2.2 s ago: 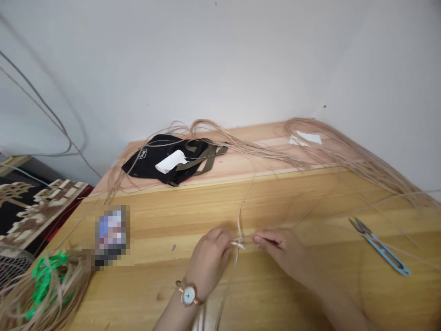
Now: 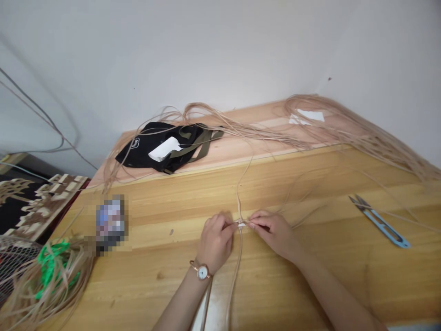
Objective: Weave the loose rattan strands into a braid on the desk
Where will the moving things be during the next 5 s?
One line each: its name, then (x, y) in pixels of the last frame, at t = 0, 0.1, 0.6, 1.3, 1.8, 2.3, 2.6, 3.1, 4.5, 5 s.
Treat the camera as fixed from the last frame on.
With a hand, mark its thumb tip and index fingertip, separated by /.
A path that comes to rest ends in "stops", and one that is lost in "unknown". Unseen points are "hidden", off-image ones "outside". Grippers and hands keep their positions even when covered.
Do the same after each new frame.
left hand: (231, 229)/(239, 226) (232, 231)/(238, 225) (240, 238)/(239, 223) (246, 251)/(239, 223) (250, 260)/(241, 224) (249, 259)/(240, 223) (251, 260)/(241, 223) (238, 246)/(240, 244) (241, 248)/(243, 248) (234, 222)/(237, 220)
right hand: (251, 223)/(246, 229) (252, 223)/(246, 228) (252, 223)/(247, 228) (253, 223)/(249, 229) (257, 224)/(254, 231) (256, 227)/(252, 233) (256, 226)/(254, 233) (256, 225)/(254, 232) (257, 223)/(254, 229) (253, 216)/(248, 220)

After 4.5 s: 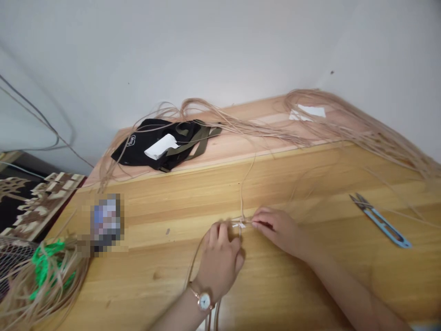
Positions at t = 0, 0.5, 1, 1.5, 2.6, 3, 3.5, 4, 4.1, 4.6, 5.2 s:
left hand: (238, 248)/(240, 248) (231, 222)/(235, 219) (237, 220)/(242, 222) (238, 221)/(246, 220) (239, 224)/(246, 221) (245, 218)/(247, 223) (245, 220)/(245, 226) (245, 223)/(243, 231) (243, 223)/(242, 229) (245, 225)/(243, 230) (243, 232)/(243, 224)
right hand: (255, 222)/(252, 228) (251, 215)/(245, 219) (250, 216)/(246, 222) (251, 217)/(246, 223) (250, 216)/(242, 215) (250, 215)/(242, 216) (249, 215)/(240, 217) (233, 211)/(235, 219) (233, 209)/(235, 217) (234, 209)/(236, 216) (243, 208)/(245, 218)

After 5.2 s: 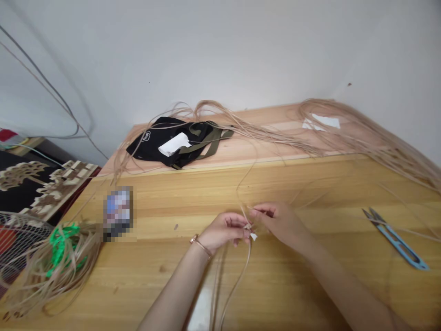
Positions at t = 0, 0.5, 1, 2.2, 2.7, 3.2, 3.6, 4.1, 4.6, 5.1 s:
rattan strand braid with white tie: (249, 231) (250, 227) (250, 227) (249, 219) (248, 223) (249, 223) (250, 226) (250, 229) (256, 241) (255, 232)
left hand: (252, 235)/(252, 227) (255, 233)/(254, 226) (255, 230)/(254, 224) (250, 226)/(243, 217) (243, 225)/(238, 227) (242, 228)/(237, 229) (253, 221)/(248, 221) (258, 232)/(253, 225) (264, 239)/(261, 233) (262, 229)/(250, 214)
right hand: (253, 211)/(253, 221) (250, 222)/(245, 226) (251, 223)/(245, 227) (258, 221)/(250, 221) (257, 222)/(252, 227) (257, 223)/(253, 228) (256, 225)/(254, 232) (261, 216)/(252, 216) (259, 212)/(250, 210) (256, 218)/(247, 212)

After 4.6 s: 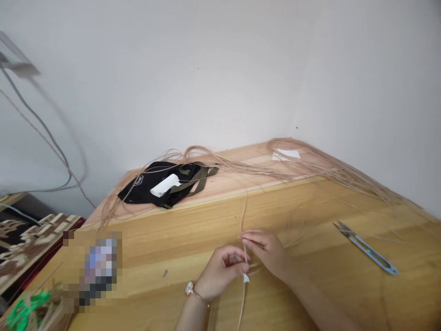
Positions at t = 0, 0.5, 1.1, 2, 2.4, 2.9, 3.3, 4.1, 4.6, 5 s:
rattan strand braid with white tie: (246, 270) (244, 262) (241, 260) (242, 264) (242, 263) (242, 262) (242, 261) (238, 257) (233, 258) (233, 258)
left hand: (251, 266)/(249, 261) (248, 256)/(238, 243) (244, 250)/(244, 249) (244, 255)/(252, 259) (245, 254)/(245, 250) (241, 249)/(241, 249) (239, 248)/(242, 247) (236, 251)/(238, 243) (237, 252)/(235, 246) (236, 252)/(234, 247)
right hand: (245, 240)/(237, 239) (242, 245)/(235, 241) (243, 243)/(237, 242) (247, 253)/(250, 265) (248, 254)/(247, 264) (248, 255)/(246, 263) (247, 254)/(246, 263) (241, 247)/(241, 260) (235, 247)/(240, 256) (237, 247)/(239, 250)

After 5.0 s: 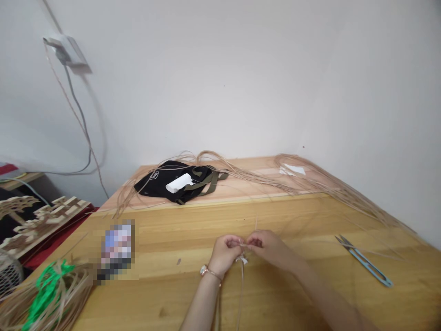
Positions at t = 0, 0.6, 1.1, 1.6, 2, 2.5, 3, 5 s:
left hand: (247, 249)/(245, 244) (249, 248)/(244, 245) (250, 249)/(245, 246) (250, 249)/(246, 246) (251, 250)/(248, 248) (251, 252)/(252, 252) (252, 251)/(251, 249) (256, 254)/(252, 255)
right hand: (248, 245)/(248, 249) (249, 246)/(248, 249) (248, 252)/(247, 246) (248, 253)/(246, 247) (248, 255)/(247, 252) (250, 257)/(247, 253) (251, 254)/(249, 252) (272, 148)/(263, 160)

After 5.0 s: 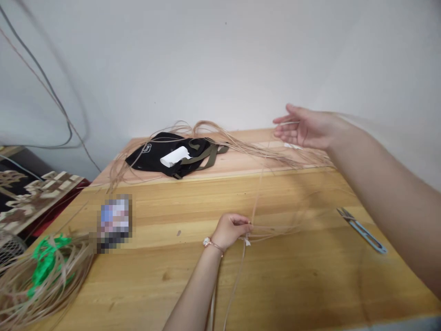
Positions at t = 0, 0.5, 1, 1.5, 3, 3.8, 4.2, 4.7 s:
rattan strand braid with white tie: (248, 234) (246, 233) (246, 233) (239, 223) (241, 219) (243, 222) stops
left hand: (258, 227)/(253, 227) (255, 224)/(253, 224) (255, 224)/(252, 224) (243, 212)/(238, 211) (247, 212)/(245, 217) (249, 217)/(247, 216) stops
right hand: (288, 109)/(273, 127) (248, 222)/(249, 223) (246, 218)/(249, 221) (246, 225)/(257, 240) (245, 213)/(240, 223) (247, 212)/(242, 214) stops

